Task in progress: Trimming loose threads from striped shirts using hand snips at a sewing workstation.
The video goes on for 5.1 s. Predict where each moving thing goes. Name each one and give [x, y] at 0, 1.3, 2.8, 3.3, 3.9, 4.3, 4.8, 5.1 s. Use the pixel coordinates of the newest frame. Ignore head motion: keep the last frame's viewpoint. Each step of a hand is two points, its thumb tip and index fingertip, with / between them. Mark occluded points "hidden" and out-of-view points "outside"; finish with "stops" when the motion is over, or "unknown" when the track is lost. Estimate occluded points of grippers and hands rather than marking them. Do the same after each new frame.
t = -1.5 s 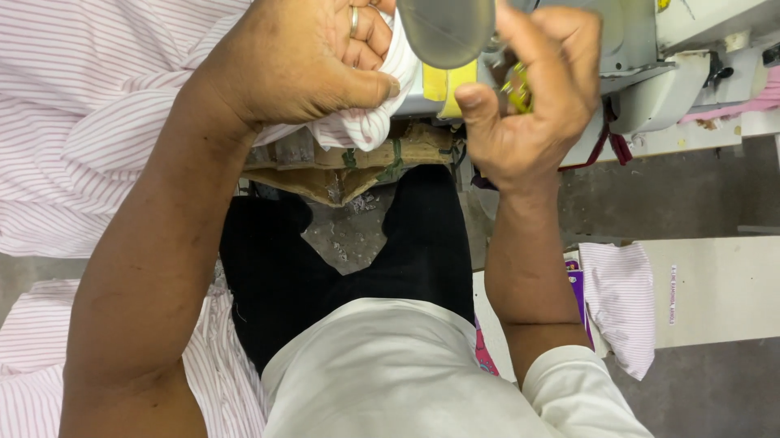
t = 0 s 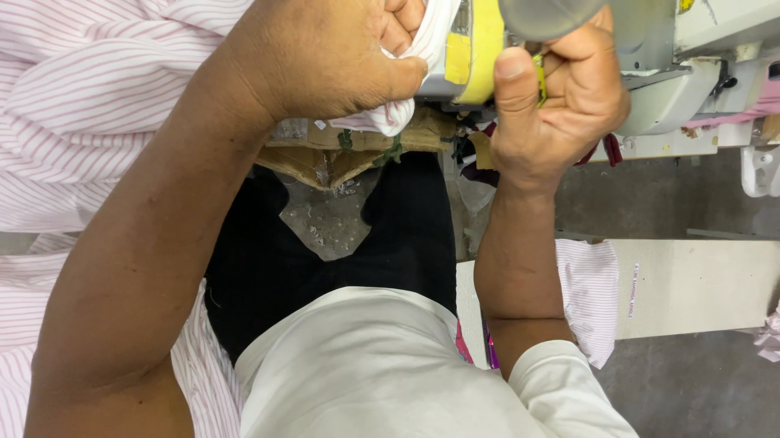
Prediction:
pink striped white shirt: [110, 91] [105, 88] [90, 95] [100, 85] [101, 88] [107, 88] [104, 89] [101, 92]
yellow-handled thread snips: [539, 79] [479, 81] [512, 80] [482, 84] [484, 82] [486, 84] [482, 80] [480, 78]
left hand: [403, 71]/[384, 63] [404, 77]/[384, 70] [404, 83]/[414, 68] [398, 85]/[388, 76] stops
right hand: [512, 55]/[527, 36] [438, 63]/[459, 45] [451, 98]/[502, 14] [446, 72]/[470, 52] [441, 70]/[466, 50] [447, 72]/[469, 52] [447, 69]/[471, 50] [445, 65]/[467, 49]

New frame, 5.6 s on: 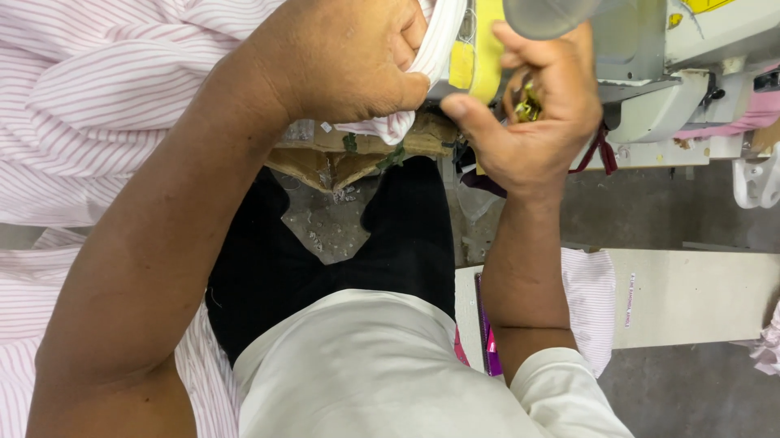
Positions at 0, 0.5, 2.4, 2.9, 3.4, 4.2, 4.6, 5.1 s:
pink striped white shirt: [122, 85] [122, 84] [201, 163] hidden hidden outside [3, 101] [117, 83]
yellow-handled thread snips: [526, 103] hidden [582, 216] [541, 200] [618, 281] [239, 158] [372, 174] [643, 264]
left hand: [405, 92]/[397, 81] [402, 90]/[374, 79] [273, 219]/[279, 213] unknown
right hand: [455, 94]/[497, 41] [559, 5]/[554, 10] [577, 202]/[575, 205] [517, 183]/[515, 186] [617, 271]/[612, 265] [204, 176]/[190, 141] [348, 184]/[345, 197] [684, 245]/[685, 250]

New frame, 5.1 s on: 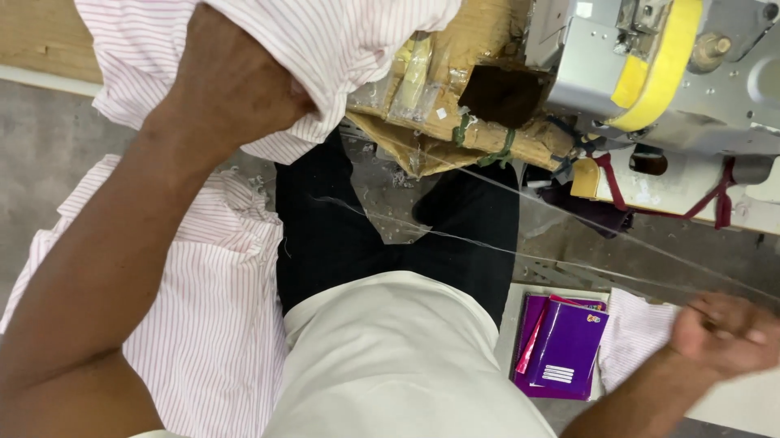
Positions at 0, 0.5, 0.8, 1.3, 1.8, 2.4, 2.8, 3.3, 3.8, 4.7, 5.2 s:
pink striped white shirt: [268, 24] [296, 42] [302, 39] [286, 41] [240, 39] [223, 70] [216, 72] [230, 75] [241, 73] [259, 85] [282, 91]
yellow-handled thread snips: [725, 328] [588, 233] [395, 154] [629, 213] [688, 321] [393, 145] [428, 135] [423, 138] [449, 124] [501, 146] [453, 130]
left hand: [339, 85]/[273, 73] [307, 72]/[279, 69] [322, 84]/[316, 50] [326, 72]/[327, 50] [331, 92]/[335, 88] [362, 131]/[349, 74] [360, 102]/[363, 54] [364, 120]/[394, 104] [378, 124]/[371, 103] [384, 148]/[371, 89] [389, 140]/[406, 97]
right hand: outside [561, 212]/[562, 208] [366, 168]/[355, 111] [616, 207]/[625, 234] [685, 312]/[691, 293] [345, 158]/[369, 167] [387, 140]/[382, 141] [381, 136]/[378, 138] [415, 131]/[412, 140] [467, 139]/[470, 153] [416, 127]/[406, 122]

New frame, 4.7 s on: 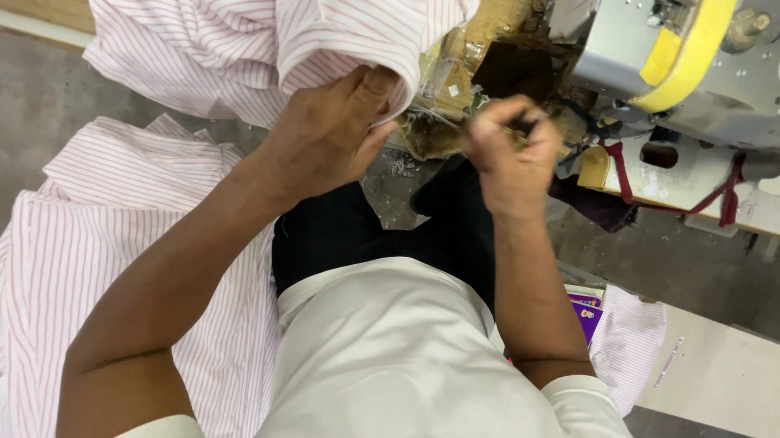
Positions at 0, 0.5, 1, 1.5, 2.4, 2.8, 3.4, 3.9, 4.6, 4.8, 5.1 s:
pink striped white shirt: [268, 49] [293, 55] [293, 67] [290, 76] [283, 71] [282, 72] [298, 86] [302, 91] [293, 92] [293, 86] [302, 88]
yellow-handled thread snips: [518, 128] [468, 110] [477, 125] [471, 148] [449, 154] [443, 162] [520, 182] [522, 184] [412, 168] [404, 176] [435, 175]
left hand: [394, 127]/[389, 57] [402, 117]/[425, 67] [401, 125]/[402, 134] [399, 137]/[396, 146] [356, 142]/[356, 154] [355, 133]/[350, 142] [337, 158]/[312, 189] [342, 161]/[314, 195] [363, 182]/[331, 222] [276, 113]/[262, 149] [195, 84]/[210, 110]
right hand: [483, 119]/[485, 134] [430, 104]/[421, 99] [444, 124]/[430, 139] [433, 143]/[419, 136] [413, 145]/[406, 156] [410, 150]/[408, 152] [490, 175]/[483, 199] [512, 204]/[494, 216] [374, 169]/[391, 139] [386, 169]/[382, 177] [396, 166]/[401, 168]

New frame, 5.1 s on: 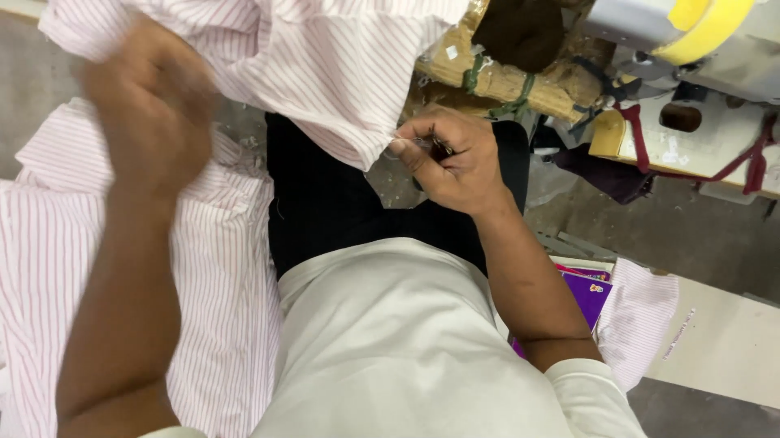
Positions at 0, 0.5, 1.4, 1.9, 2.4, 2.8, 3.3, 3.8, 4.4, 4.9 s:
pink striped white shirt: [286, 55] [279, 59] [291, 35] [285, 8] [285, 6] [296, 6] outside outside outside outside
yellow-handled thread snips: [436, 148] [657, 152] [474, 137] [557, 79] [524, 54] [528, 89] [575, 87] [663, 69] [646, 60] [641, 60]
left hand: [170, 55]/[189, 84] [345, 121]/[374, 121] [409, 177]/[424, 120] [388, 83]/[391, 83] [429, 81]/[432, 97] [442, 76]/[451, 81] [493, 31]/[503, 46] outside outside [587, 0]/outside
right hand: [394, 141]/[399, 143] [629, 172]/[598, 185] [438, 120]/[456, 81] [527, 60]/[504, 86] [495, 35]/[480, 75] [473, 76]/[465, 84] [597, 111]/[532, 77] [633, 45]/[671, 21] [613, 34]/[654, 11] [609, 35]/[644, 7]

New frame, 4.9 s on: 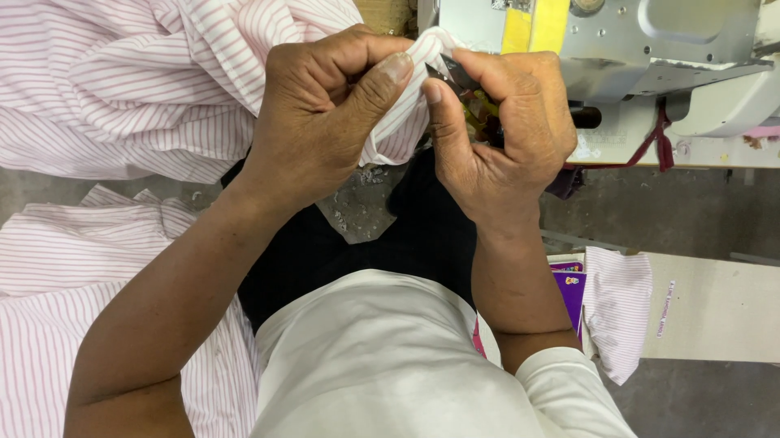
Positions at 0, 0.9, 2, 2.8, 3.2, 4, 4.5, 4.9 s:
pink striped white shirt: [189, 85] [183, 93] [187, 96] [188, 97] [177, 98] [132, 91] [152, 115] [153, 123]
yellow-handled thread snips: [468, 97] [448, 97] [448, 106] [441, 110] [462, 150] [374, 188] [403, 144] [401, 148]
left hand: [408, 60]/[432, 50] [408, 70]/[402, 103] [401, 65]/[407, 97] [395, 69]/[384, 116] [405, 91]/[403, 114] [360, 111]/[345, 41] [361, 132]/[365, 74] [363, 134]/[369, 78]
right hand: [434, 83]/[457, 57] [424, 92]/[438, 67] [415, 96]/[438, 69] [405, 104]/[429, 77] [415, 182]/[448, 92] [350, 164]/[357, 146] [375, 139]/[386, 107] [368, 141]/[384, 116]

